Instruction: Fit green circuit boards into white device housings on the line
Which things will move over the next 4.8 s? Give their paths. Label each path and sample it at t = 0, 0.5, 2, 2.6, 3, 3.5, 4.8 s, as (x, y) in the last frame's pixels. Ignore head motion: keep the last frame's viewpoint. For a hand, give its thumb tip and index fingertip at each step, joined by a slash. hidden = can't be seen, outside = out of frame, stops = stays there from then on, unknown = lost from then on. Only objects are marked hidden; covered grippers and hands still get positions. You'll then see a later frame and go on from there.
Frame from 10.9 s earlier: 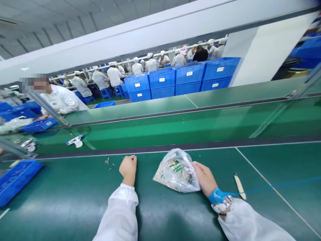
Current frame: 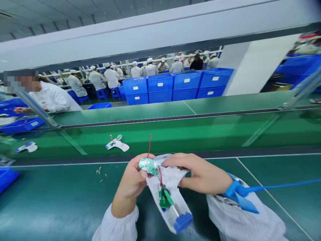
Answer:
white housing with green circuit board: (167, 193) (162, 194) (155, 199) (161, 200) (159, 192) (153, 183) (168, 186)
left hand: (149, 174)/(153, 158) (143, 177)/(147, 161) (157, 177)/(149, 170) (174, 199)/(156, 184) (153, 161)/(150, 164) (144, 156)/(145, 165) (153, 162)/(155, 156)
right hand: (175, 182)/(162, 170) (175, 170)/(170, 161) (166, 172)/(168, 181) (162, 177)/(174, 190) (163, 174)/(162, 171) (156, 176)/(152, 181) (163, 161)/(164, 173)

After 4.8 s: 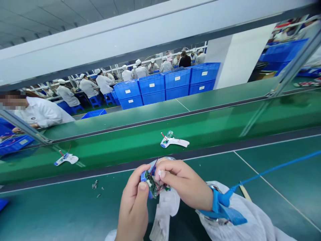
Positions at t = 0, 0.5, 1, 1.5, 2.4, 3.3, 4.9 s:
white housing with green circuit board: (163, 199) (170, 192) (172, 195) (164, 202) (161, 199) (166, 193) (202, 130)
white housing with green circuit board: (174, 141) (174, 141) (174, 141) (174, 141) (174, 141) (174, 141) (234, 127)
white housing with green circuit board: (67, 159) (67, 159) (67, 159) (67, 159) (67, 159) (67, 159) (119, 148)
left hand: (145, 174)/(148, 165) (152, 182)/(157, 170) (160, 184)/(165, 172) (164, 184)/(157, 174) (159, 194)/(154, 173) (158, 208)/(161, 187) (136, 147)/(132, 146)
right hand: (154, 171)/(157, 184) (160, 184)/(169, 203) (166, 185)/(176, 200) (160, 181)/(164, 190) (159, 182)/(160, 197) (168, 190)/(169, 205) (239, 117)/(239, 117)

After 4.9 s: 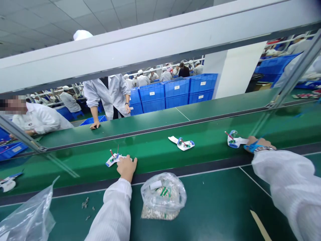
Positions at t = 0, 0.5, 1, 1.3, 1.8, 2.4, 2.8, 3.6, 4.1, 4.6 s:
white housing with green circuit board: (238, 141) (224, 138) (170, 229) outside outside outside (135, 235) outside outside outside
white housing with green circuit board: (115, 159) (114, 182) (119, 217) (117, 209) stops
left hand: (134, 159)/(129, 157) (128, 197)/(128, 200) (123, 218)/(125, 209) (133, 225)/(147, 204) (121, 215)/(122, 192) (132, 219)/(128, 196) (128, 211)/(127, 193) (141, 228)/(139, 200) (142, 231)/(144, 202) (151, 234)/(152, 204)
right hand: (242, 130)/(242, 130) (227, 134)/(226, 132) (189, 195)/(178, 194) (172, 221)/(166, 230) (162, 186)/(158, 189) (156, 196)/(158, 207) (144, 217)/(139, 231) (150, 215)/(158, 240) (156, 223)/outside (158, 224)/outside

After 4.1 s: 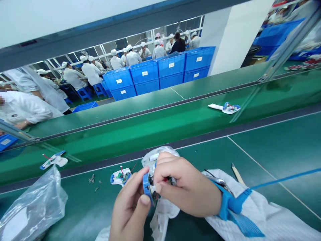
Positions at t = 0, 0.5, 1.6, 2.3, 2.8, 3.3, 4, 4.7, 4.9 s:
white housing with green circuit board: (160, 204) (163, 202) (174, 129) (223, 113) stops
white housing with green circuit board: (122, 177) (122, 177) (122, 177) (146, 177) (164, 172) (160, 186) (154, 186) (145, 193) (146, 195)
left hand: (146, 189)/(146, 169) (154, 190)/(153, 169) (142, 187)/(135, 174) (140, 196)/(134, 182) (146, 179)/(152, 179) (168, 199)/(155, 191) (150, 187)/(140, 175) (132, 181)/(131, 172) (132, 181)/(132, 172)
right hand: (158, 182)/(167, 196) (160, 183)/(170, 194) (184, 119)/(179, 118) (146, 153)/(146, 160) (170, 201)/(160, 174) (152, 227)/(154, 197) (146, 187)/(152, 194) (145, 187)/(140, 195) (142, 191)/(144, 196)

